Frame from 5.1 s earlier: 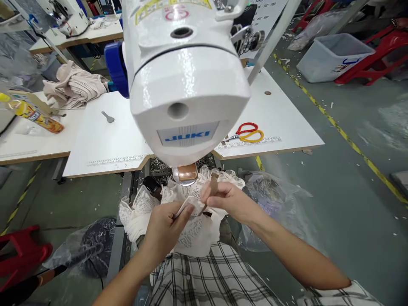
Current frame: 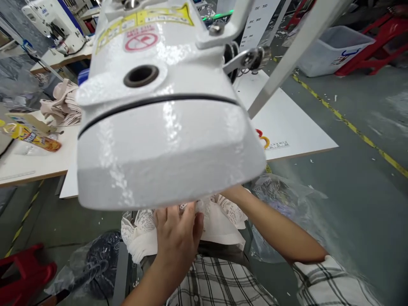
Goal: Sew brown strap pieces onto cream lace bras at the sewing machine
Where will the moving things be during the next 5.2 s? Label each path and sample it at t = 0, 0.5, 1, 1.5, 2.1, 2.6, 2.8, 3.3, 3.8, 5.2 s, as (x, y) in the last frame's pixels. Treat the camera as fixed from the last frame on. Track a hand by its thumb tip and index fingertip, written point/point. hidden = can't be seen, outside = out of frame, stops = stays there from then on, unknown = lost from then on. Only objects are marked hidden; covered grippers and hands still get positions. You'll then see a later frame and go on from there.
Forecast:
cream lace bra: (207, 223) (213, 220) (215, 214) (204, 218) (202, 219) (202, 223) (215, 233) (249, 280) (237, 272) (194, 287)
brown strap piece: hidden hidden hidden hidden hidden hidden hidden (210, 218) (198, 274) (182, 226)
left hand: (196, 213)/(195, 194) (198, 210)/(197, 191) (198, 209)/(198, 192) (182, 201)/(177, 190) (179, 198)/(176, 190) (175, 198)/(174, 191) (184, 210)/(183, 218) (208, 219)/(218, 224) (185, 304)/outside (162, 244)/(166, 227)

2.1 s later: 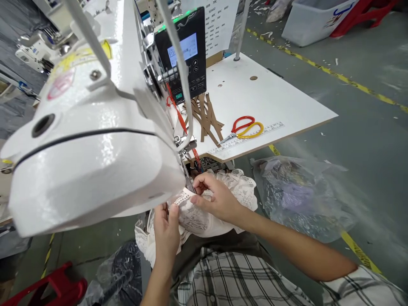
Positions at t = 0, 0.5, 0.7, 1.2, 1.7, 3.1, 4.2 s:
cream lace bra: (198, 219) (198, 223) (212, 231) (247, 276) (235, 273) (200, 290) outside
brown strap piece: hidden hidden hidden (201, 217) (193, 274) (184, 228) (168, 246)
left hand: (173, 202)/(171, 194) (169, 203)/(169, 195) (178, 213)/(180, 221) (199, 219)/(210, 222) (181, 304)/outside (168, 249)/(171, 231) (168, 270)/(174, 249)
right hand: (190, 199)/(194, 189) (186, 200)/(192, 187) (195, 199)/(195, 190) (221, 240)/(214, 237) (246, 254)/(236, 259) (209, 258)/(201, 238) (178, 263)/(172, 253)

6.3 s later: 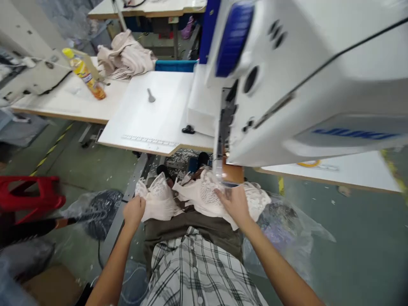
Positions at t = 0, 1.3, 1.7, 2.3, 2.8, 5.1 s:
cream lace bra: (156, 201) (191, 190) stops
cream lace bra: (214, 197) (264, 237) (251, 229) (267, 235) (288, 223) (243, 210)
brown strap piece: hidden hidden (286, 121) (284, 194) (287, 174) hidden
left hand: (143, 199)/(139, 200) (254, 203)/(242, 214) (249, 202)/(242, 190) (266, 213)/(263, 215) (274, 196)/(284, 193) (240, 170)/(241, 166)
right hand: (212, 190)/(215, 179) (280, 112)/(281, 112) (294, 125)/(280, 131) (272, 207)/(261, 202) (291, 174)/(278, 174) unknown

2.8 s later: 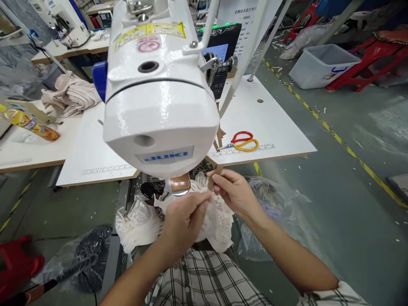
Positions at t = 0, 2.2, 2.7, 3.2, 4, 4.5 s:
cream lace bra: (214, 224) (181, 224) (177, 234) (187, 212) (192, 207) (189, 210)
left hand: (201, 202)/(210, 196) (175, 185)/(181, 179) (175, 188)/(180, 179) (178, 188)/(183, 183) (177, 190)/(181, 185) (168, 189)/(168, 181)

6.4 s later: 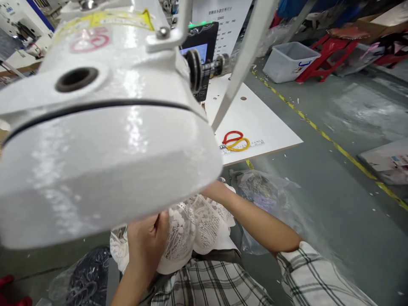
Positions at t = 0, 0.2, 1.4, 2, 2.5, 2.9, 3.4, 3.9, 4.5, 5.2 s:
cream lace bra: (185, 231) (187, 229) (184, 232) (175, 243) (157, 269) outside outside outside outside (210, 280)
brown strap piece: hidden hidden hidden (203, 231) (195, 274) (177, 234) (165, 246) (162, 244) hidden hidden
left hand: (164, 210)/(169, 198) (164, 208)/(168, 197) (158, 209)/(160, 201) (171, 231)/(156, 249) (155, 254)/(147, 275) (175, 280)/(182, 292) (167, 285)/(175, 257) (162, 279)/(163, 244) outside (198, 243)/(197, 248)

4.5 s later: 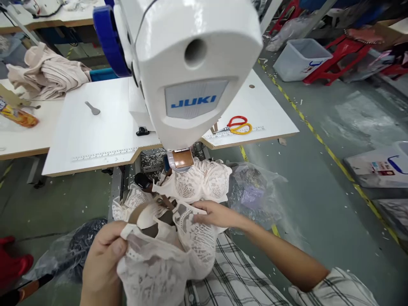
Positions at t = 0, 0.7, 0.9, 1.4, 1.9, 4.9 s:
cream lace bra: (169, 253) (208, 215) (205, 210) (190, 199) (207, 201) (198, 182)
brown strap piece: hidden hidden (214, 102) (208, 168) (203, 173) hidden
left hand: (113, 239)/(125, 235) (201, 190)/(198, 196) (196, 186)/(195, 191) (180, 180)/(182, 185) (194, 190)/(192, 197) (181, 163)/(187, 153)
right hand: (193, 218)/(191, 218) (211, 122)/(216, 117) (209, 115)/(212, 114) (207, 175)/(202, 180) (198, 177)/(193, 178) unknown

